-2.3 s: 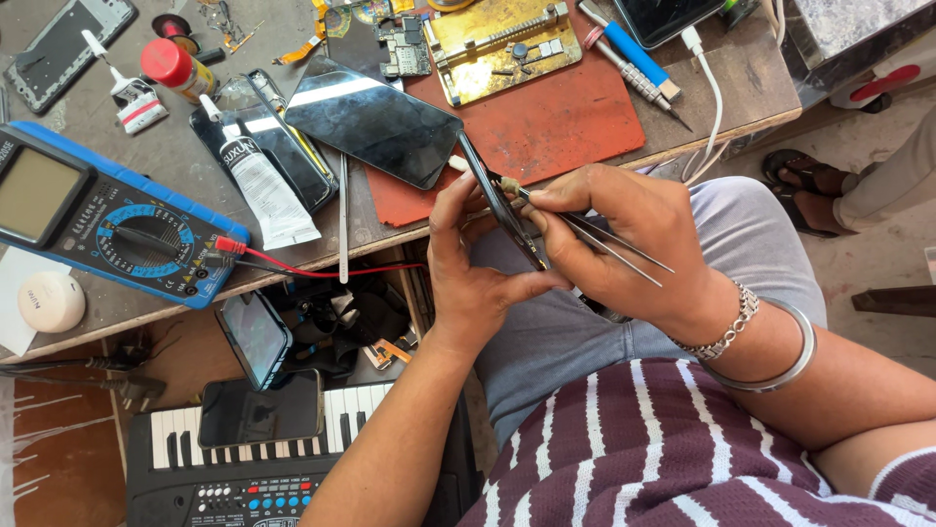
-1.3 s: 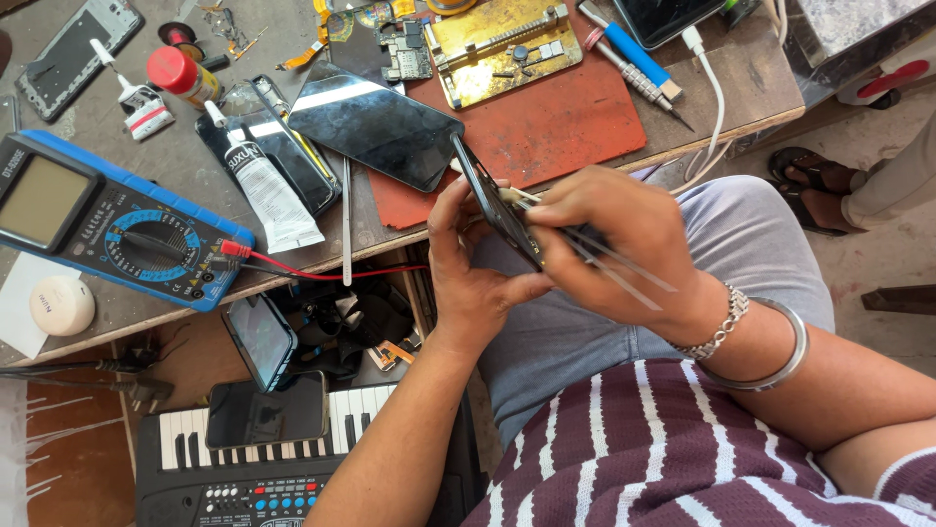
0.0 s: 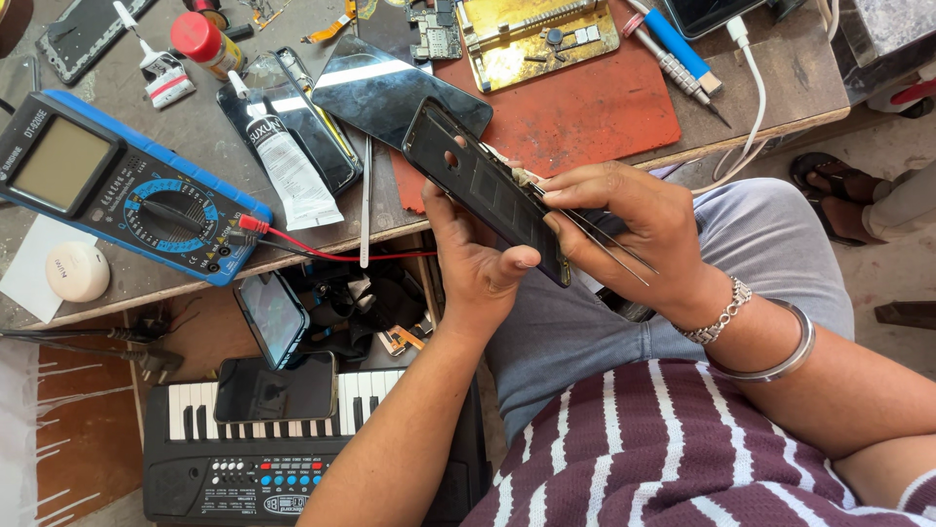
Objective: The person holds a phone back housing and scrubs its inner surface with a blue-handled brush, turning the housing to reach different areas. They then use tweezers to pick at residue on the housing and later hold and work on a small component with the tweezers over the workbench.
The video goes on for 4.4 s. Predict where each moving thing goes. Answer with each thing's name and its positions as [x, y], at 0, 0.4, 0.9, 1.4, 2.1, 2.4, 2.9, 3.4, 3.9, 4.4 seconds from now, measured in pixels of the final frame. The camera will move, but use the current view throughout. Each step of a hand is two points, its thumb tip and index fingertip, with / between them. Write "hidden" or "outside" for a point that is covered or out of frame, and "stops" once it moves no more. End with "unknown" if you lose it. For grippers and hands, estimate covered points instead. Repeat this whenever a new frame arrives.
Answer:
black phone back housing: [486, 190] [492, 191] [494, 190] [496, 191] [497, 194] [496, 194] [499, 192] stops
metal tweezers with a blade tied on: [585, 228] [581, 229] [579, 230] [581, 229] [581, 231] [582, 232] [586, 233] [588, 238] [601, 233] [604, 229]
left hand: [532, 270]/[457, 152] [545, 270]/[460, 160] [548, 272]/[464, 160] [558, 273]/[467, 163] [565, 275]/[469, 167] [565, 274]/[468, 169] [566, 276]/[469, 169] [569, 277]/[472, 172] stops
right hand: [552, 217]/[555, 193] [550, 219]/[556, 194] [550, 222]/[555, 200] [549, 220]/[555, 198] [546, 227]/[555, 204] [549, 224]/[558, 203] [549, 224]/[560, 205] [552, 238]/[550, 213] [560, 220]/[569, 199] [566, 215]/[574, 198]

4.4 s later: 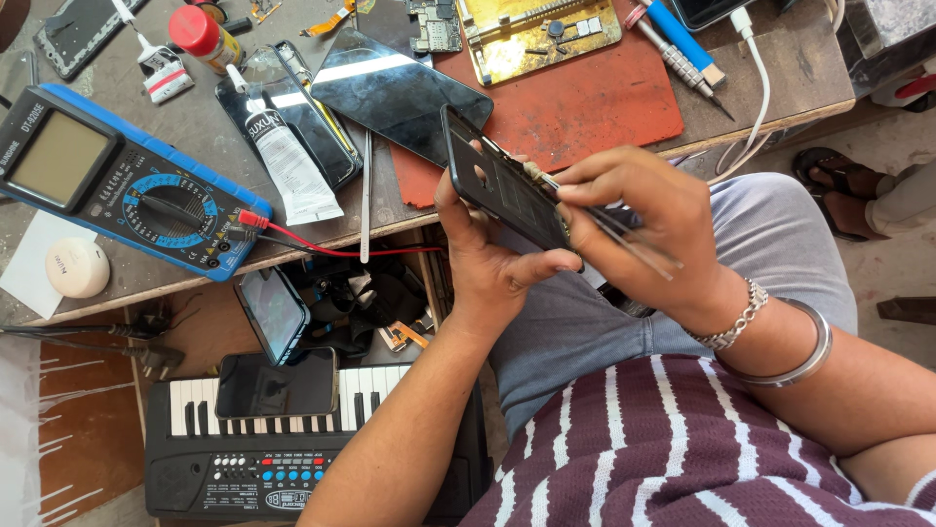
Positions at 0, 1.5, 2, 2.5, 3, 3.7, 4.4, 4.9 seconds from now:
black phone back housing: [506, 187] [475, 199] [476, 200] [476, 199] [474, 199] [477, 200] [481, 196] [485, 199]
metal tweezers with a blade tied on: [605, 224] [643, 215] [643, 220] [639, 226] [638, 228] [649, 234] [656, 235] [673, 196]
left hand: [570, 279]/[474, 164] [501, 220]/[506, 204] [504, 218]/[505, 202] [504, 219]/[500, 201] [505, 218]/[501, 203] [512, 221]/[505, 202] [516, 219]/[504, 195] [525, 220]/[507, 183]
right hand: [568, 210]/[575, 193] [587, 207]/[587, 191] [579, 213]/[586, 198] [578, 217]/[588, 204] [576, 219]/[587, 210] [579, 225]/[591, 215] [583, 227]/[589, 210] [597, 213]/[611, 199]

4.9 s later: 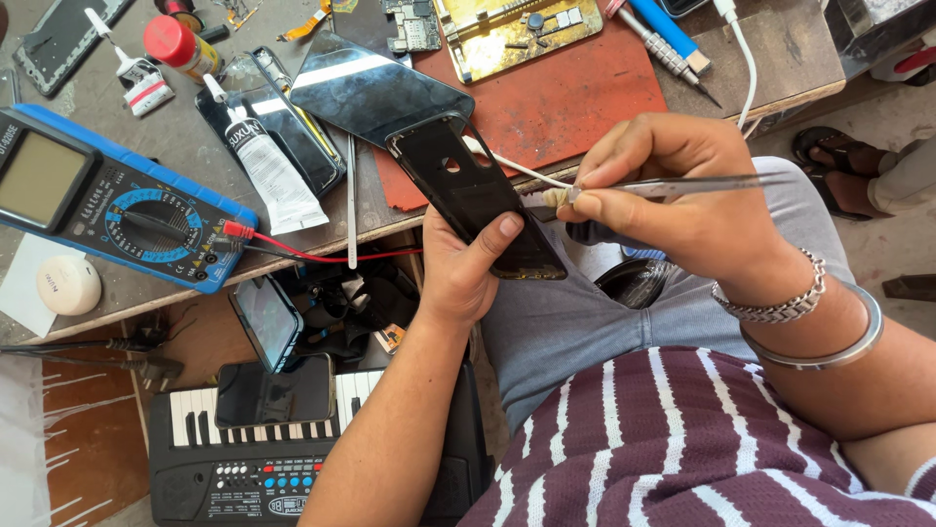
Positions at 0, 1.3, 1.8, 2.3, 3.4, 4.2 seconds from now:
black phone back housing: [474, 198] [479, 200] [469, 209] [487, 217] [475, 164] [332, 91]
metal tweezers with a blade tied on: [661, 187] [650, 180] [645, 168] [605, 190] [667, 64] [586, 65]
left hand: [515, 217]/[496, 181] [521, 224]/[498, 184] [495, 231]/[490, 188] [519, 238]/[497, 186] [432, 190]/[480, 151] [339, 119]/[216, 53]
right hand: [585, 208]/[598, 193] [600, 198]/[608, 184] [618, 168]/[597, 156] [535, 223]/[554, 191] [652, 89]/[635, 93] [574, 81]/[565, 77]

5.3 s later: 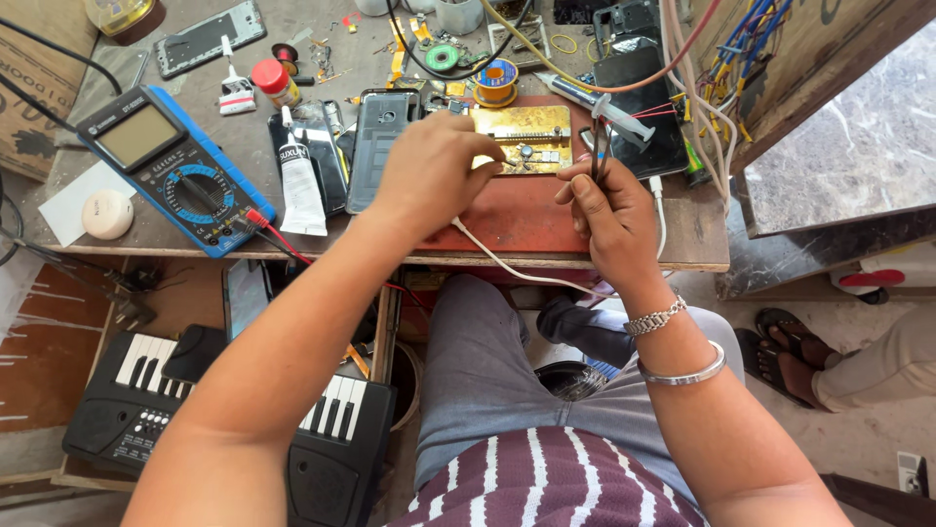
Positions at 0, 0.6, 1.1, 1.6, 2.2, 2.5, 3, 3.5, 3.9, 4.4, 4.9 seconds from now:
metal tweezers with a blade tied on: [598, 152] [598, 152] [599, 154] [603, 151] [636, 158] [622, 188] [602, 194] [591, 182] [607, 185] [632, 186] [624, 204]
left hand: [494, 168]/[493, 160] [518, 172]/[521, 168] [523, 174]/[518, 167] [507, 206]/[502, 200] [512, 218]/[496, 195] [506, 221]/[487, 191] [496, 226]/[506, 211] [504, 195]/[505, 184] [516, 202]/[485, 184] [520, 216]/[478, 197] [518, 216]/[477, 199]
right hand: [581, 181]/[567, 178] [580, 182]/[566, 180] [582, 182]/[565, 180] [585, 170]/[567, 171] [630, 158]/[592, 169] [600, 178]/[585, 175] [571, 195]/[564, 183] [557, 184]/[548, 174] [566, 193]/[569, 175] [593, 188]/[590, 176] [595, 202]/[593, 183]

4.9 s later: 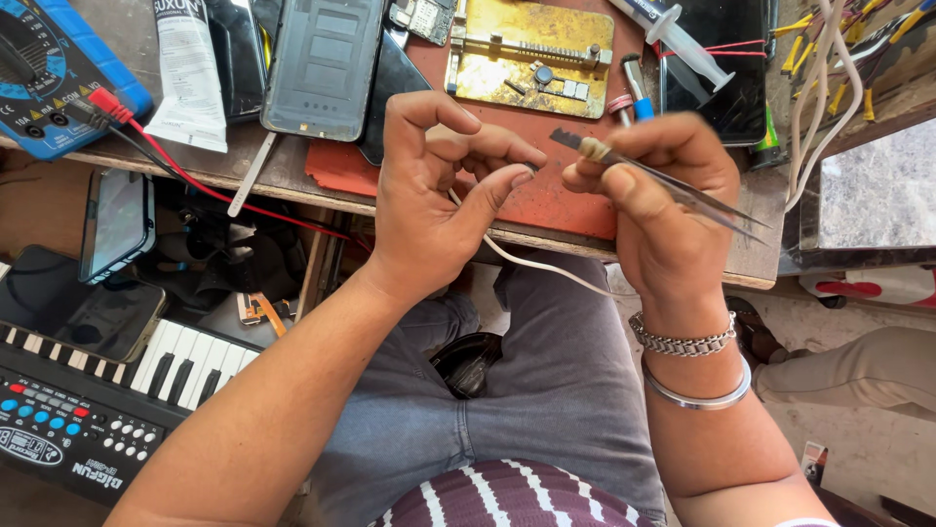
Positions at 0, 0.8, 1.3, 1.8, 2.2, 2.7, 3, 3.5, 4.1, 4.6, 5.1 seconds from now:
metal tweezers with a blade tied on: [665, 181] [670, 159] [672, 161] [670, 167] [670, 166] [674, 167] [679, 167] [673, 170] [676, 164] [677, 163] [676, 176]
left hand: [517, 171]/[464, 136] [522, 176]/[465, 145] [523, 178]/[464, 148] [527, 180]/[467, 151] [525, 182]/[467, 150] [525, 181]/[467, 149] [524, 180]/[466, 148] [524, 182]/[467, 151] [519, 180]/[463, 155] stops
right hand: [626, 172]/[627, 143] [604, 163]/[602, 149] [602, 167]/[604, 153] [599, 170]/[603, 155] [598, 171]/[604, 157] [597, 172]/[605, 161] [599, 172]/[605, 166] [594, 172]/[603, 165] [597, 172]/[606, 168] [597, 168]/[604, 157] [589, 173]/[597, 173]

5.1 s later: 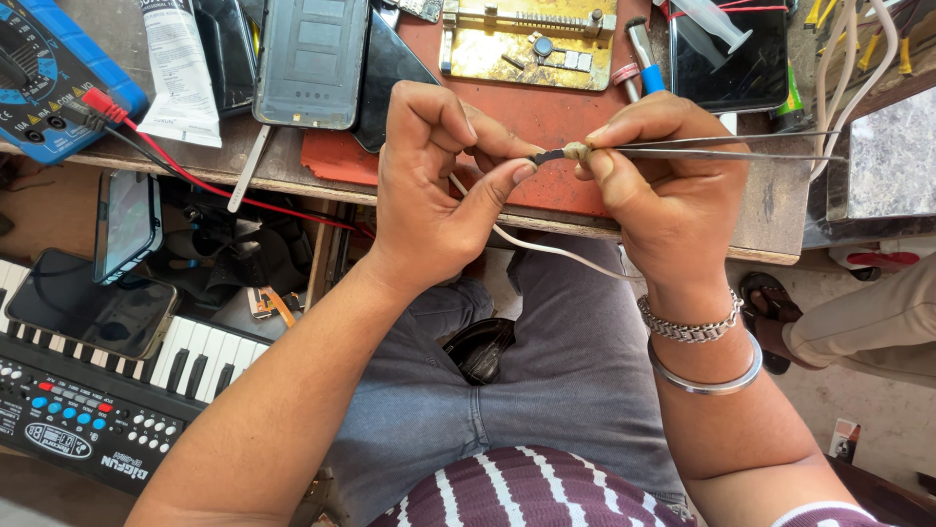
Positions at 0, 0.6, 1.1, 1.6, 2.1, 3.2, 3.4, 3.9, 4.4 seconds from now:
tiny dark component: [532, 160] [532, 159] [533, 159] [535, 162] [538, 161] [525, 144] [525, 143] [528, 139] [530, 135]
left hand: [522, 160]/[462, 140] [520, 161]/[462, 141] [523, 162]/[463, 141] [525, 164]/[465, 144] [526, 166]/[466, 137] [514, 151]/[521, 113] [514, 149]/[524, 131] [514, 150]/[528, 137] [526, 151]/[533, 112]
right hand: [596, 149]/[605, 149] [597, 155]/[605, 156] [593, 150]/[602, 150] [596, 152]/[605, 152] [601, 153]/[611, 152] [615, 144]/[623, 140] stops

